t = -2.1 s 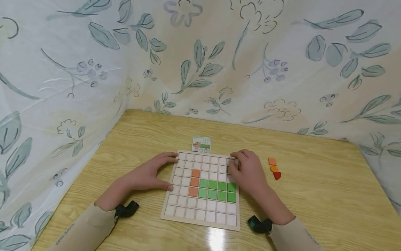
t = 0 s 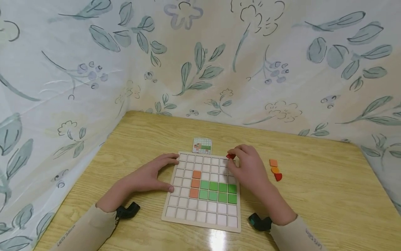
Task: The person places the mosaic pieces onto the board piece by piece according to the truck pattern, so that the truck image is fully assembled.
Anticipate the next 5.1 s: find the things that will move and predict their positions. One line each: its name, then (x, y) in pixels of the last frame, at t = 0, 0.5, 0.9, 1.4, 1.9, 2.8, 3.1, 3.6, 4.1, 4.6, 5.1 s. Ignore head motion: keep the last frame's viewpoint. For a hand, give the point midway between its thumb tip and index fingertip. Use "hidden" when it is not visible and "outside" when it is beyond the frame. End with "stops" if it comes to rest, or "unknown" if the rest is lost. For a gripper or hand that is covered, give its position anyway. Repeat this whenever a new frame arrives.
red quarter-circle tile: (231, 156) (204, 165) (188, 171) stops
right hand: (230, 158) (203, 168) (189, 175) (189, 175) (188, 176) (189, 175) (196, 175) (226, 175) (259, 173) (279, 174) (278, 176)

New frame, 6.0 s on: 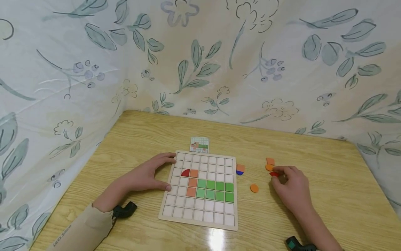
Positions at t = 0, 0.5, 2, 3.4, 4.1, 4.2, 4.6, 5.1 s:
red quarter-circle tile: (274, 174) (272, 174) (196, 190) (175, 179) stops
right hand: (276, 175) (275, 175) (197, 190) (175, 181) (176, 183) (178, 183) (192, 180) (220, 180)

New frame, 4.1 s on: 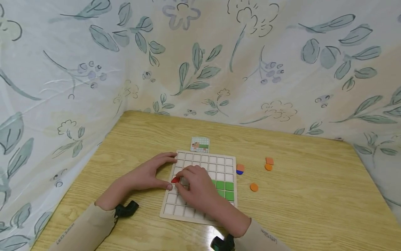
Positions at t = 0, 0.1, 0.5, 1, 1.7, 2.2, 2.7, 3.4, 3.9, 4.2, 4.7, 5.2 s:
blue semicircle tile: (239, 172) (239, 172) (239, 172) (239, 172) (239, 172) (244, 173) (244, 172) (243, 172) (226, 175) (210, 178) (187, 180) (184, 181)
right hand: (177, 182) (178, 183) (193, 180) (219, 180) (241, 175) (241, 176) (245, 174) (245, 174) (226, 177) (210, 180) (187, 182) (183, 183)

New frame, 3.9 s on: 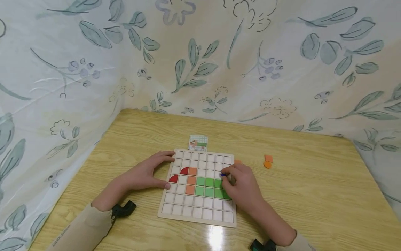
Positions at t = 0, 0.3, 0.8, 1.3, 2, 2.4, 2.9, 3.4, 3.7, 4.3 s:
blue semicircle tile: (224, 174) (207, 177) (184, 180) stops
right hand: (224, 177) (207, 179) (184, 182) (180, 183) (182, 182) (185, 184) (194, 181) (215, 174) (228, 168) (239, 164)

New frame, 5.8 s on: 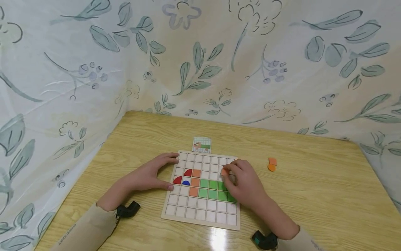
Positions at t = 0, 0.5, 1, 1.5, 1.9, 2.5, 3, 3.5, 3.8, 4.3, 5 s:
orange square tile: (224, 172) (201, 184) (184, 188) stops
right hand: (225, 173) (202, 185) (185, 189) (183, 190) (184, 190) (184, 191) (187, 191) (195, 189) (206, 183) (234, 173) (280, 163)

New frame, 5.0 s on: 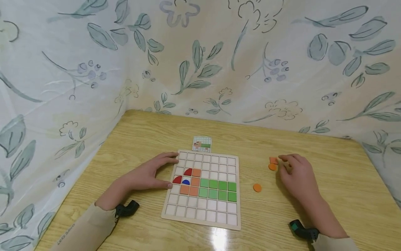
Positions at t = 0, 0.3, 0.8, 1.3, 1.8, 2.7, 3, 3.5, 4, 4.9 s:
orange square tile: (273, 160) (273, 160) (273, 162) (274, 164) (269, 165) (228, 179) (213, 184) (194, 189) (183, 190) (174, 189)
right hand: (281, 163) (279, 162) (276, 163) (277, 165) (273, 165) (230, 180) (215, 185) (195, 190) (184, 192) (176, 191)

